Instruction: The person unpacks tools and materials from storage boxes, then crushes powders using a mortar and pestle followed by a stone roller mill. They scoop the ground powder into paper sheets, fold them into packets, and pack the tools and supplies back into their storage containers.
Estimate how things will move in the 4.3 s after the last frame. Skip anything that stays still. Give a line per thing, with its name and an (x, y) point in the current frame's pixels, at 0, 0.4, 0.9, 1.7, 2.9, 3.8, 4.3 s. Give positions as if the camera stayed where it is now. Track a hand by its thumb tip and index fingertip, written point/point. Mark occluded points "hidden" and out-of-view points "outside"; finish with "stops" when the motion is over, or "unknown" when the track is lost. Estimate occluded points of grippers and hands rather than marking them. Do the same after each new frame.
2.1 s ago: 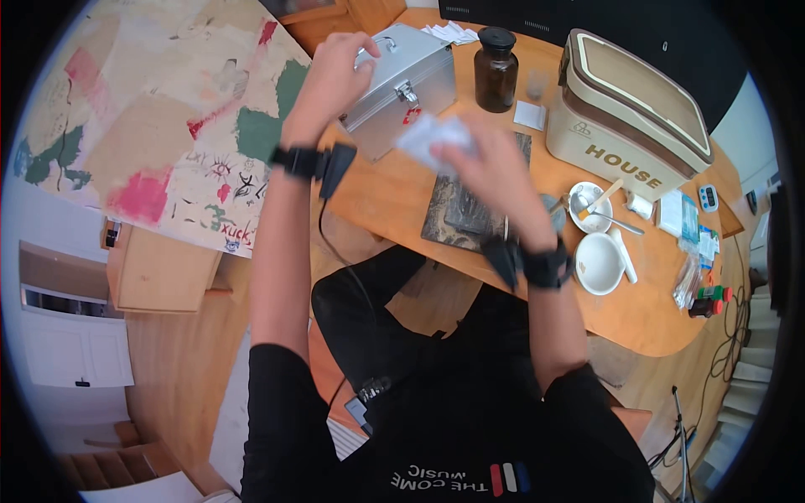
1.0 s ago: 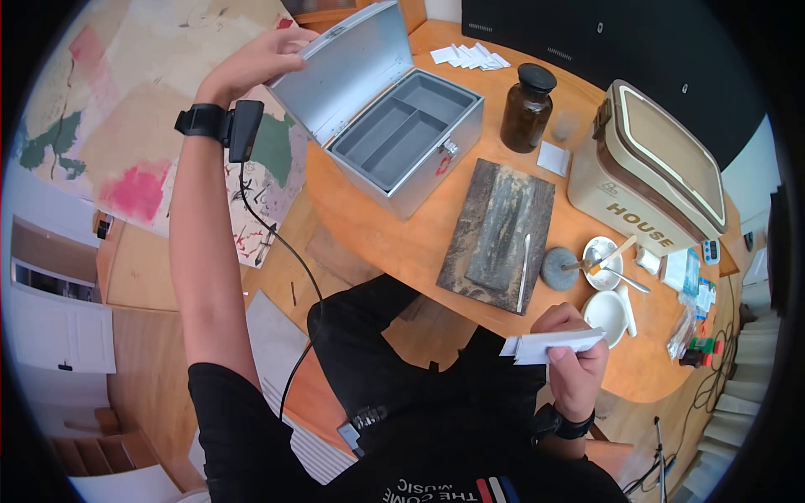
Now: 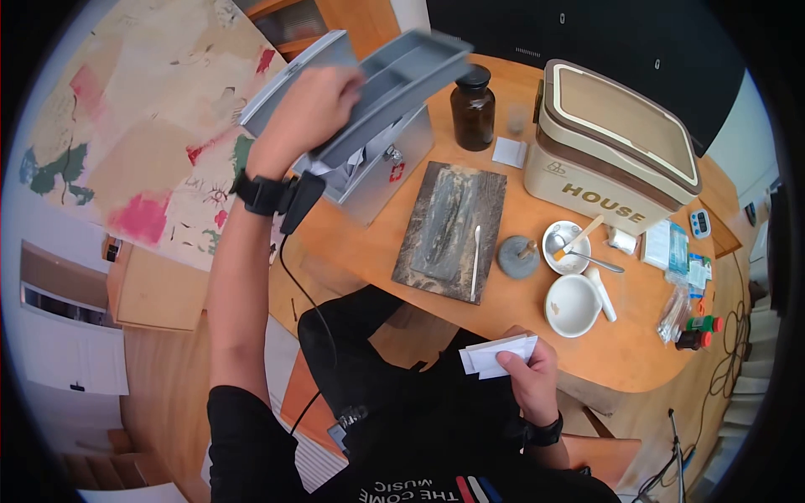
bunch of folded white paper packets: (497, 356) (499, 369) (463, 337) (341, 125) hidden hidden hidden
grey plastic divided tray: (392, 88) (649, 115) (602, 108) (602, 108) (608, 109) (354, 135) (362, 136)
left hand: (358, 94)/(360, 82) (610, 82)/(626, 83) (446, 340)/(432, 319) (333, 113)/(332, 104) (378, 220)/(376, 214) (302, 249)/(284, 221) (353, 200)/(341, 184)
right hand: (499, 355)/(497, 349) (498, 374)/(499, 367) (460, 339)/(462, 331) (426, 355)/(446, 313) (662, 161)/(650, 127) (380, 145)/(382, 146) (398, 185)/(397, 166)

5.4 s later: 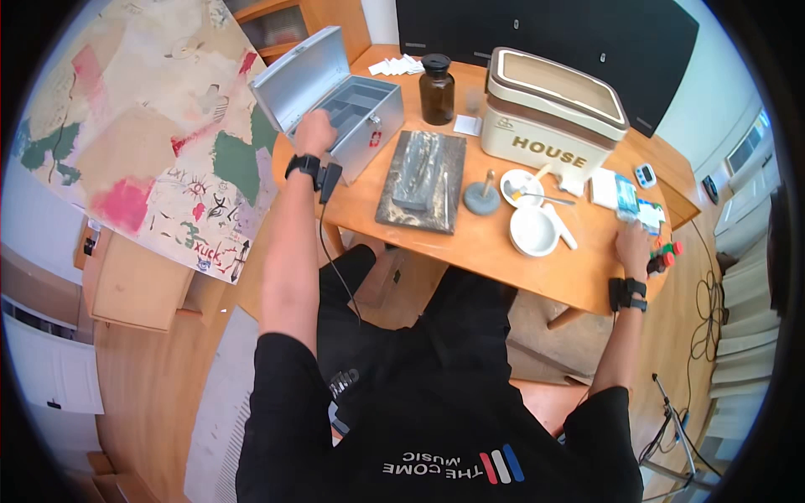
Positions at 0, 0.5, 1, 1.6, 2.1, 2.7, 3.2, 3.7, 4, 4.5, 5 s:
clear bag of cotton swabs: hidden hidden hidden (611, 92) (342, 89) (357, 90) (369, 91) stops
white gauze roll: (571, 185) (571, 185) (571, 185) (571, 185) (571, 185) (571, 185) (566, 185) (379, 77) (355, 89) (352, 84) (350, 84)
left hand: (325, 127)/(326, 122) (327, 126)/(330, 122) (327, 120)/(330, 117) (332, 125)/(334, 121) (331, 123)/(331, 119) (336, 118)/(334, 110) (332, 121)/(333, 118) (332, 123)/(333, 121) (335, 126)/(334, 121) (333, 124)/(331, 121) (336, 114)/(332, 111)
right hand: (623, 229)/(634, 223) (626, 226)/(645, 216) (631, 236)/(641, 215) (597, 105)/(602, 66) (353, 85)/(342, 72) (480, 59)/(496, 71) (566, 192)/(567, 178) (384, 76)/(370, 70) (358, 87)/(345, 86) (355, 87)/(342, 78) (559, 111)/(553, 92)

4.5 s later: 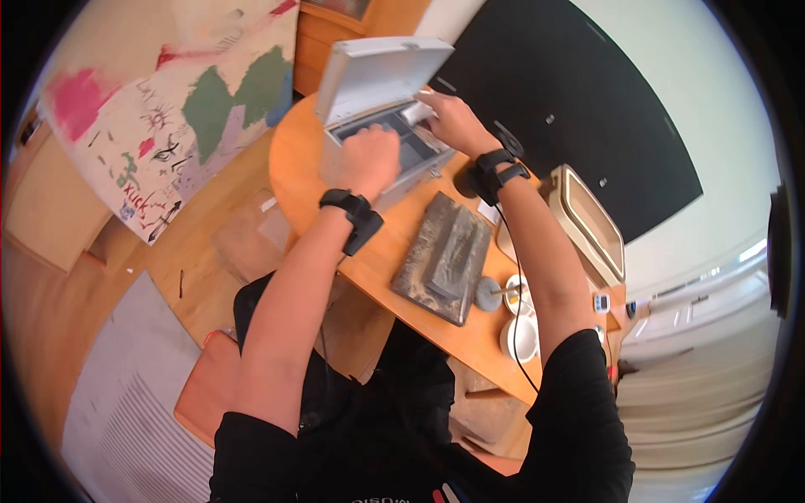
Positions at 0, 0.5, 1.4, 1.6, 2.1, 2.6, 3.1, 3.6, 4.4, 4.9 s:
pair of red-capped bottles, green and brown: hidden hidden (639, 323) (592, 200) (393, 137) (398, 141) (400, 143) (398, 149) hidden hidden
left hand: (386, 153)/(385, 148) (388, 139)/(381, 131) (369, 126)/(378, 117) (363, 119)/(366, 109) (403, 157)/(391, 124) (403, 161)/(393, 138) (405, 165)/(398, 143) (367, 46)/(359, 44) (443, 167)/(454, 138) (448, 173)/(447, 142)
right hand: (426, 123)/(417, 103) (615, 279)/(622, 266) (656, 321)/(662, 317) (624, 196)/(631, 176) (394, 130)/(393, 117) (424, 112)/(416, 108) (426, 123)/(417, 112) (463, 97)/(455, 85) (600, 231)/(592, 214) (631, 270)/(623, 258)

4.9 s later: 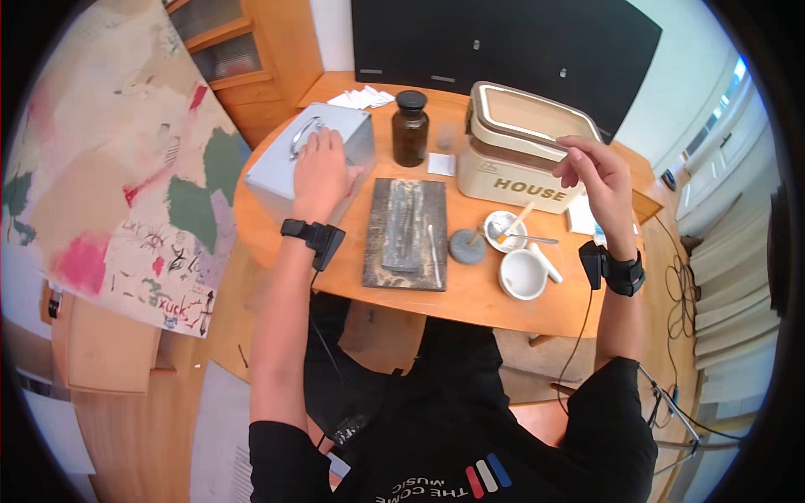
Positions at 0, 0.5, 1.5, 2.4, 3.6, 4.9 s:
beige and brown storage box lid: (535, 118) (535, 118) (539, 128) (540, 127) (540, 125) (534, 332)
left hand: (356, 164)/(339, 140) (351, 179)/(338, 134) (462, 119)/(463, 112) (469, 93)/(474, 109) (498, 97)/(479, 98) (482, 403)/(487, 324)
right hand: (572, 149)/(556, 142) (614, 166)/(614, 163) (602, 153)/(592, 146) (597, 150)/(590, 146) (604, 135)/(590, 129) (613, 355)/(620, 324)

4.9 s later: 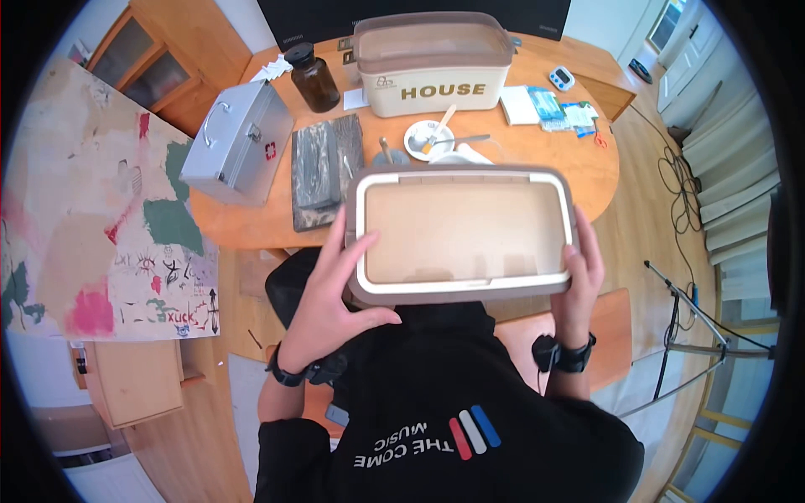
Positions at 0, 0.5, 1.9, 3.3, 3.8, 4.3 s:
beige and brown storage box lid: (462, 233) (457, 248) (455, 208) stops
flat white gauze pack: (518, 106) (518, 106) (518, 106) hidden (407, 47) (416, 51)
left hand: (399, 319)/(374, 231) (405, 307)/(390, 251) (392, 199)/(385, 172) outside/(363, 10) (398, 39)/(399, 29) (394, 40)/(399, 31)
right hand: (569, 245)/(574, 207) (533, 263)/(539, 237) (596, 108)/(600, 96) (366, 59)/(370, 45) (546, 97)/(563, 104) (538, 114)/(545, 106)

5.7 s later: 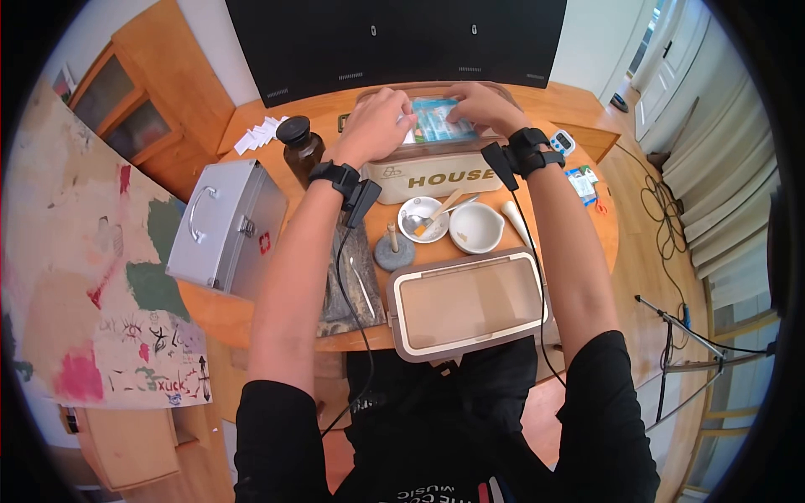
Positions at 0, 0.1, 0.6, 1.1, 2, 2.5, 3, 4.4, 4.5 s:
blue and white bandage packets: (581, 185) (581, 185) (581, 185) (566, 180) (534, 104) (469, 118) (483, 123) stops
small green and white box: (589, 174) (589, 174) (589, 174) (589, 174) (589, 174) (589, 174) (584, 171) (482, 104) (482, 104)
small orange-handled scissors: (600, 206) (600, 206) (600, 206) (600, 206) (600, 206) (600, 206) hidden (595, 196) (590, 173)
right hand: (451, 119)/(446, 97) (445, 124)/(436, 103) (586, 156)/(594, 159) (569, 185)/(581, 177) (542, 112)/(547, 90) (486, 126)/(494, 117) (582, 175)/(592, 177) (591, 195)/(597, 203) (587, 162)/(589, 177)

